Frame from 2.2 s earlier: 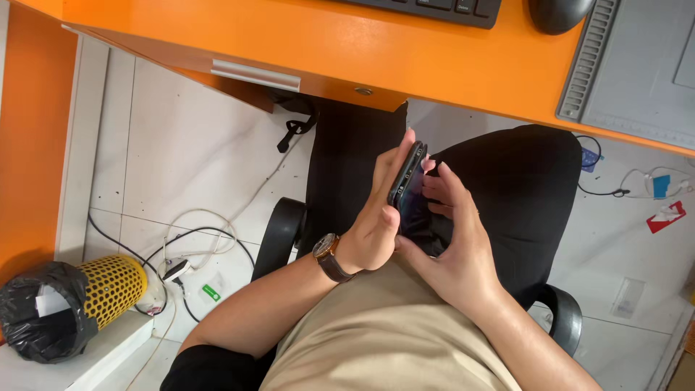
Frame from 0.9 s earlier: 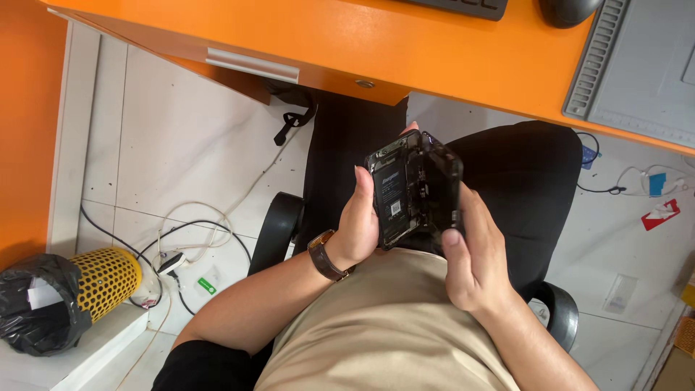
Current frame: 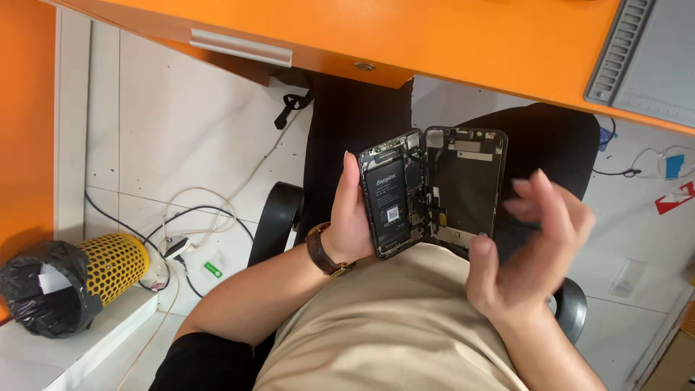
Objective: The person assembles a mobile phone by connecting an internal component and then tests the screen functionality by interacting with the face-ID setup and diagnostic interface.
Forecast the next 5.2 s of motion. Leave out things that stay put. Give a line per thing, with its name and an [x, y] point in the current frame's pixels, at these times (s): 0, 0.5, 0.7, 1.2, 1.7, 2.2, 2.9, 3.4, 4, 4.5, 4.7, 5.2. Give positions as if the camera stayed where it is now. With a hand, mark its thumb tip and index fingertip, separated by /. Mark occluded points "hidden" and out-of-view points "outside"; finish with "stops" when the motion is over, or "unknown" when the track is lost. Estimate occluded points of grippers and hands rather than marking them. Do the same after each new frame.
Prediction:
opened black smartphone with attached screen: [424, 193] [419, 192] [411, 196] [411, 198] [433, 198] [452, 237] [442, 236] [444, 237] [444, 237] [443, 237] [447, 236] [449, 251]
tiny metal phone component: hidden hidden hidden hidden [482, 216] [561, 172] [450, 182] [450, 182] [453, 179] hidden hidden hidden
left hand: [349, 153]/[422, 148] [367, 172]/[430, 162] [374, 174]/[435, 149] [377, 175]/[438, 149] [376, 158]/[444, 166] [413, 170]/[464, 207] [416, 175]/[456, 211] [418, 174]/[456, 214] [416, 174]/[456, 214] [414, 174]/[459, 211] [404, 169]/[457, 206] [408, 182]/[457, 221]
right hand: [484, 237]/[541, 178] [441, 185]/[412, 176] [426, 149]/[410, 158] [435, 173]/[413, 169] [489, 219]/[500, 199] [567, 177]/[576, 176] [461, 188]/[463, 192] [461, 188]/[467, 193] [463, 187]/[471, 191] [468, 187]/[478, 191] [502, 159]/[512, 163] [471, 194]/[461, 196]

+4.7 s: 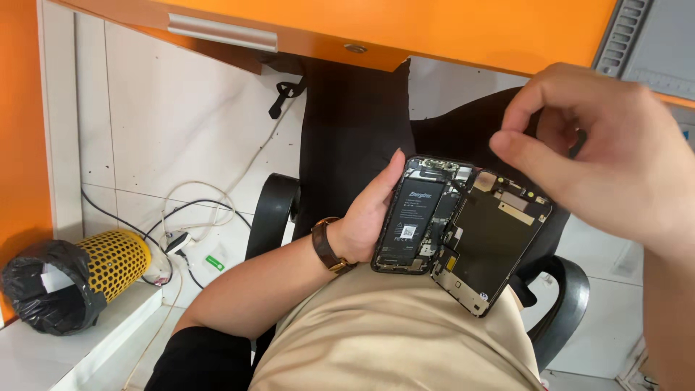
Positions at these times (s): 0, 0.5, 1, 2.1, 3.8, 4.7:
opened black smartphone with attached screen: [445, 224] [448, 239] [445, 235] [425, 227] [456, 245] [532, 277]
left hand: [399, 155]/[455, 192] [404, 169]/[455, 208] [405, 165]/[450, 206] [404, 159]/[457, 198] [386, 168]/[459, 203] [438, 195]/[549, 203]
right hand: [501, 141]/[512, 145] [469, 180]/[459, 182] [457, 180]/[453, 178] [463, 159]/[471, 192] [676, 106]/[667, 93] [632, 346]/[598, 294]

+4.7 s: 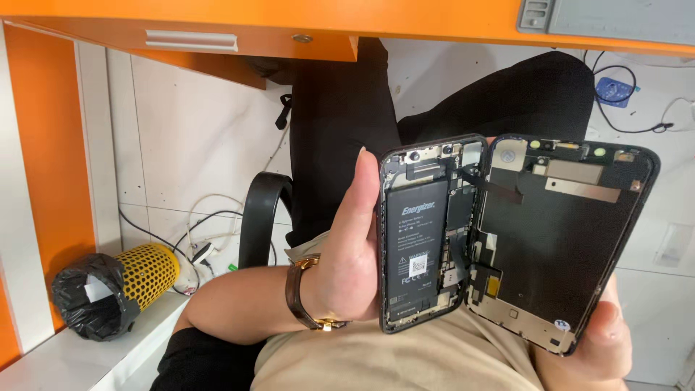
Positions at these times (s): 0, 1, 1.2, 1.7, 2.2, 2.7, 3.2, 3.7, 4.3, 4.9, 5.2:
opened black smartphone with attached screen: [483, 237] [442, 203] [431, 200] [436, 200] [429, 195] [416, 193] [409, 190] [408, 190] [406, 187] [398, 185] [402, 182]
left hand: [365, 155]/[478, 157] [372, 152]/[480, 138] [384, 163]/[470, 137] [393, 170]/[470, 134] [365, 157]/[454, 135] [338, 135]/[477, 124] [379, 112]/[478, 136] [381, 132]/[474, 139] [382, 131]/[464, 140] [370, 126]/[467, 125] [367, 121]/[463, 127]
right hand: [602, 306]/[571, 257] [468, 288]/[499, 179] [440, 279]/[488, 178] [415, 262]/[485, 166] [410, 248]/[479, 170] [401, 250]/[458, 173] [433, 241]/[440, 204] [419, 262]/[421, 200] [400, 272]/[403, 204] [433, 258]/[427, 204] [469, 191]/[448, 178]

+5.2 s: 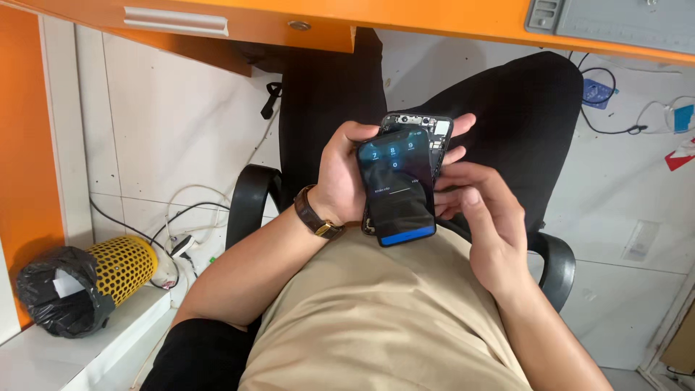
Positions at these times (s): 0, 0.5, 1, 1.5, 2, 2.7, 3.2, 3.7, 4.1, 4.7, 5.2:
opened black smartphone with attached screen: [402, 179] [416, 194] [423, 170] [421, 144] [426, 150] [417, 157] [410, 154] stops
left hand: [368, 115]/[463, 124] [367, 119]/[456, 149] [365, 141]/[423, 126] [362, 136]/[416, 91] [358, 148]/[431, 102] [360, 131]/[431, 122] [353, 115]/[433, 126] [357, 117]/[434, 133] [352, 110]/[434, 123] [361, 114]/[436, 129] [355, 112]/[426, 119]
right hand: [469, 190]/[446, 175] [451, 189]/[433, 187] [459, 179]/[467, 150] [403, 192]/[451, 126] [396, 191]/[458, 122] [397, 193]/[453, 119] [423, 208]/[444, 142] [421, 200]/[452, 138] [440, 211]/[420, 191] [415, 215]/[442, 151] [415, 209]/[435, 156]

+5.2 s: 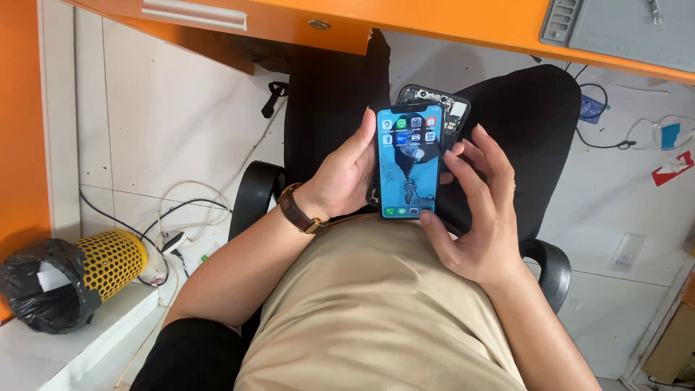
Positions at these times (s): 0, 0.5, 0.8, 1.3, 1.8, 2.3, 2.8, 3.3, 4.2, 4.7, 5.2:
left hand: [370, 110]/[437, 121] [372, 113]/[439, 124] [371, 113]/[439, 133] [370, 107]/[447, 125] [368, 105]/[445, 121] [361, 99]/[444, 116] [362, 103]/[436, 115] [366, 108]/[427, 117] [370, 109]/[433, 119] [368, 114]/[430, 119] [366, 110]/[423, 113]
right hand: [425, 208]/[448, 157] [414, 206]/[442, 144] [419, 202]/[449, 140] [439, 197]/[437, 163] [442, 195]/[436, 159] [441, 206]/[408, 206] [448, 197]/[422, 189] [451, 183]/[478, 139] [439, 182]/[458, 140] [433, 185]/[443, 144] [430, 197]/[444, 145]

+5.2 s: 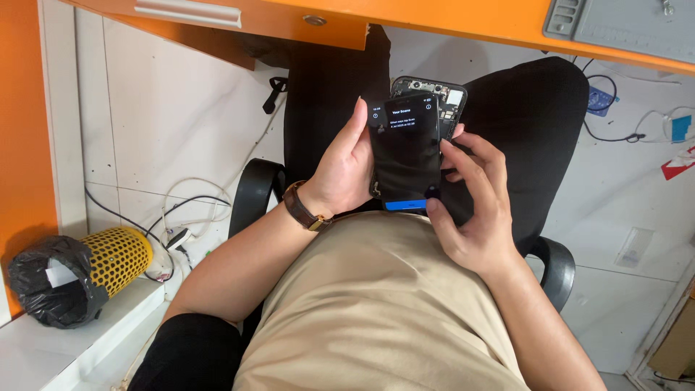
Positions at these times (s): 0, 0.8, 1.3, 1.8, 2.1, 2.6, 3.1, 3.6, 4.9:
opened black smartphone with attached screen: [412, 146] [432, 89] outside outside outside outside stops
left hand: [366, 109]/[425, 111] [361, 37]/[452, 46] outside outside outside outside outside outside outside
right hand: [433, 197]/[447, 144] [446, 170]/[481, 95] outside outside [498, 1]/outside [492, 1]/outside [486, 1]/outside outside outside

